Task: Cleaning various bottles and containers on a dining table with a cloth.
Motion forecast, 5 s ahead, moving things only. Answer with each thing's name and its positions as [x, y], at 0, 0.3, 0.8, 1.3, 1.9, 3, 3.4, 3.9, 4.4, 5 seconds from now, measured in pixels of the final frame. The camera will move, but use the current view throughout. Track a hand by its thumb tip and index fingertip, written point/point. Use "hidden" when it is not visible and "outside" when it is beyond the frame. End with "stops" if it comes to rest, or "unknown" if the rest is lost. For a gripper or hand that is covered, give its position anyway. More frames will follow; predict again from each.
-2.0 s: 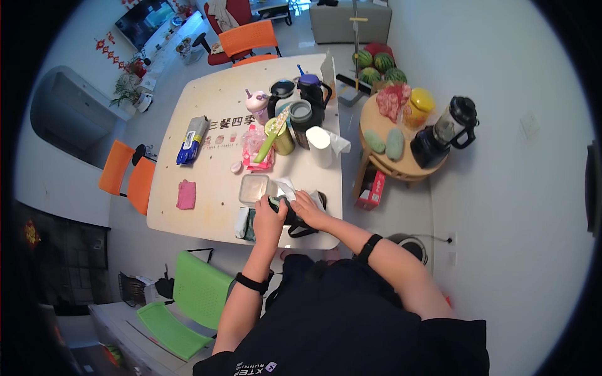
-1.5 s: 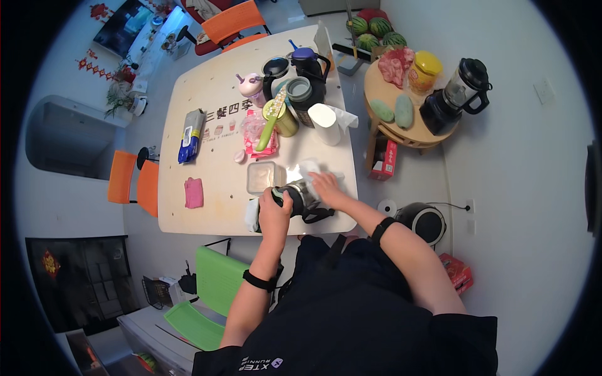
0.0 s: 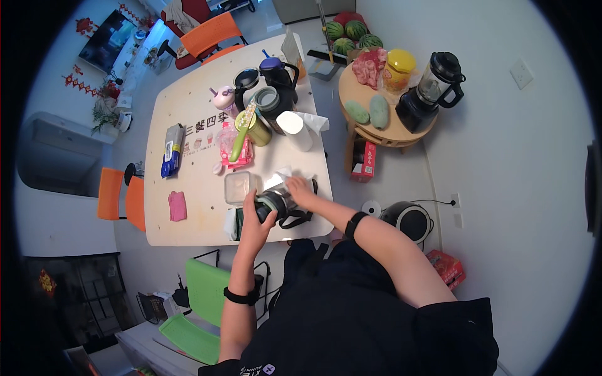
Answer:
grey water bottle with green-trimmed lid and strap: [277, 201] [266, 201] [274, 195] [265, 203] [268, 203] [268, 210] [260, 219] [254, 218] [257, 218] [267, 216]
white paper towel: [285, 178] [263, 183] [279, 176] [269, 184] [276, 173] [267, 193] [252, 204] [260, 199] [254, 202] [265, 194]
left hand: [273, 210]/[254, 191] [262, 203]/[245, 196] [268, 199]/[248, 201] [259, 204]/[240, 208] [253, 202]/[256, 227] [252, 206]/[251, 206] [234, 208]/[243, 209] [236, 209]/[243, 213] [242, 216]/[241, 212] [261, 216]/[252, 204]
right hand: [285, 190]/[282, 182] [271, 197]/[264, 187] [279, 180]/[271, 179] [272, 184]/[264, 183] [281, 183]/[278, 171] [273, 211]/[268, 192] [259, 219]/[254, 198] [263, 218]/[258, 198] [258, 211]/[254, 203] [274, 208]/[269, 194]

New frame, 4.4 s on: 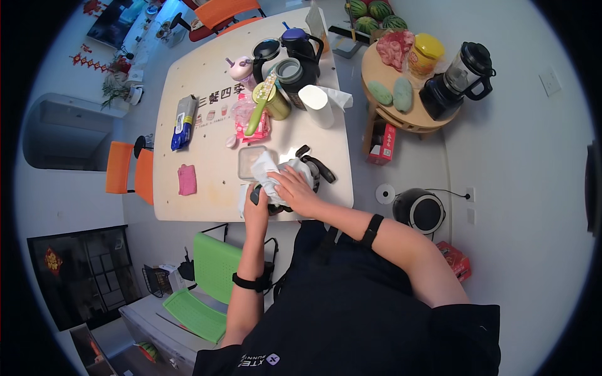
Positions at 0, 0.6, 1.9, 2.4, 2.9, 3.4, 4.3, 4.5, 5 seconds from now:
grey water bottle with green-trimmed lid and strap: [277, 193] [288, 192] [293, 172] [299, 178] [307, 184] [306, 189] [300, 193] [305, 182] [296, 183]
white paper towel: [275, 175] [288, 168] [314, 149] [311, 152] [316, 154] [317, 157] [310, 165] [324, 153] [313, 153]
left hand: [260, 189]/[259, 185] [281, 191]/[273, 177] [266, 177]/[271, 182] [288, 184]/[275, 170] [302, 200]/[293, 174] [299, 209]/[297, 183] [300, 209]/[294, 181] [297, 196]/[289, 176] [281, 187]/[276, 180]
right hand: [279, 186]/[274, 176] [296, 183]/[292, 168] [304, 162]/[303, 150] [309, 165]/[305, 154] [314, 166]/[310, 158] [318, 168]/[314, 157] [315, 178]/[310, 166] [321, 165]/[318, 157] [310, 170]/[307, 156]

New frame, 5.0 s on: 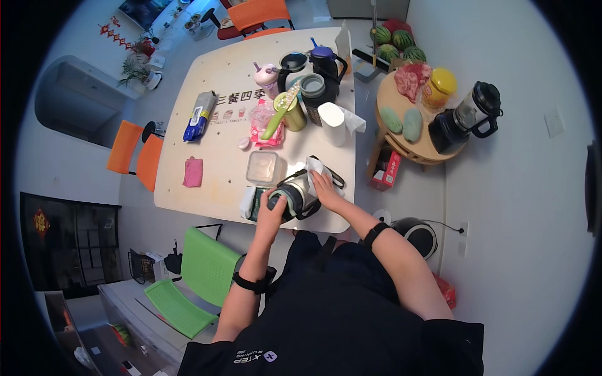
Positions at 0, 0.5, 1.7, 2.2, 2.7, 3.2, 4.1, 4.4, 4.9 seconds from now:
grey water bottle with green-trimmed lid and strap: [296, 195] [292, 185] [311, 188] [301, 197] [305, 189] [305, 196] [302, 189] stops
white paper towel: [315, 169] [293, 175] [300, 171] [298, 175] [298, 170] [300, 178] [291, 173] [294, 174] [295, 178]
left hand: [282, 197]/[277, 190] [301, 190]/[276, 170] [321, 191]/[307, 168] [310, 205]/[304, 180] [316, 202]/[305, 172] [313, 208]/[300, 175] [306, 202]/[295, 169] [309, 193]/[298, 171] [310, 203]/[304, 179]
right hand: [310, 184]/[309, 171] [304, 182]/[299, 171] [309, 178]/[302, 165] [297, 186]/[298, 176] [299, 174]/[301, 169] [302, 177]/[306, 176] [290, 181]/[293, 167] [288, 176]/[293, 168] [294, 181]/[296, 173]

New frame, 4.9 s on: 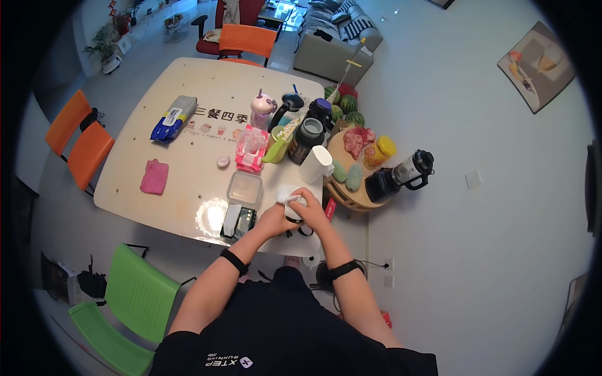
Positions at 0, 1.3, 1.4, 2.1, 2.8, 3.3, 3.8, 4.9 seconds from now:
grey water bottle with green-trimmed lid and strap: [294, 214] [287, 217] [286, 218] [291, 212] [293, 207] [296, 218] [296, 213] [263, 217]
white paper towel: [292, 202] [289, 198] [285, 200] [294, 197] [296, 211] [300, 203] [301, 212] [275, 214]
left hand: [300, 226]/[291, 205] [293, 224]/[287, 200] [292, 226]/[287, 203] [296, 228]/[287, 197] [293, 217]/[283, 194] [299, 230]/[289, 200] [296, 228]/[289, 198] [264, 232]/[249, 206]
right hand: [291, 204]/[293, 198] [288, 205]/[292, 199] [285, 205]/[288, 199] [307, 194]/[301, 188] [289, 232]/[289, 213] [315, 200]/[304, 192] [312, 214]/[304, 202] [279, 212]/[275, 203]

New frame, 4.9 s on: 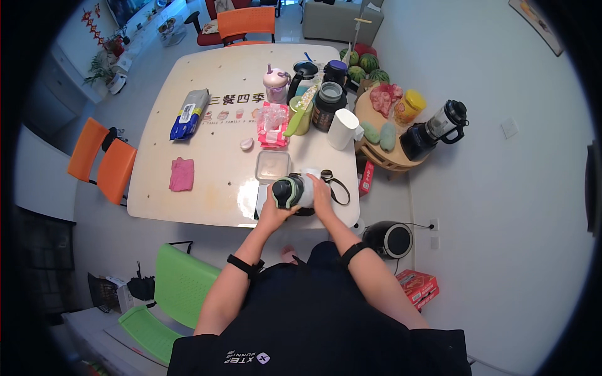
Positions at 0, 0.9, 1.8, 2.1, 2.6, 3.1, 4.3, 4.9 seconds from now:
grey water bottle with green-trimmed lid and strap: [295, 193] [300, 198] [313, 199] [326, 191] [323, 190] [324, 186] [447, 214] [494, 251]
white paper towel: [309, 187] [314, 194] [336, 199] [361, 199] [305, 179] [267, 185] [370, 186] [455, 235]
left hand: [299, 208]/[280, 183] [305, 202]/[290, 181] [314, 201]/[295, 183] [334, 202]/[316, 171] [302, 186]/[295, 171] [260, 183]/[259, 175] [391, 200]/[392, 204] [454, 259]/[465, 241]
right hand: [314, 184]/[309, 176] [315, 198]/[314, 186] [341, 197]/[340, 192] [381, 192]/[367, 182] [328, 197]/[319, 184] [332, 187]/[342, 164] [454, 242]/[486, 207] [515, 271]/[516, 233]

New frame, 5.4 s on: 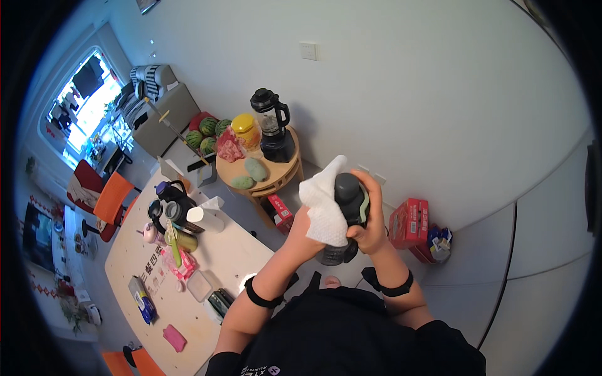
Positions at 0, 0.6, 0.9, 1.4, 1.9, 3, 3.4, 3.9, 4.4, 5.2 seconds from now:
grey water bottle with green-trimmed lid and strap: [344, 214] [326, 226] [310, 236] [309, 252] [322, 236] [352, 209] [337, 212] [333, 214] [316, 228] [315, 241]
white paper towel: [325, 202] [303, 204] [296, 210] [289, 216] [293, 216] [299, 226] [288, 202] [307, 213] [300, 231] [298, 222]
left hand: [348, 223]/[335, 179] [320, 236]/[313, 188] [309, 237]/[299, 203] [291, 237]/[286, 214] [312, 241]/[305, 218] [321, 237]/[311, 209] [288, 214]/[290, 200] [326, 233]/[322, 206] [324, 246]/[316, 212] [310, 243]/[308, 205]
right hand: [348, 238]/[356, 172] [301, 253]/[337, 188] [288, 265]/[324, 187] [297, 275]/[310, 189] [332, 230]/[343, 172] [407, 175]/[378, 171] [379, 184]/[352, 181] [338, 219]/[356, 176] [311, 252]/[333, 186] [298, 259]/[325, 202]

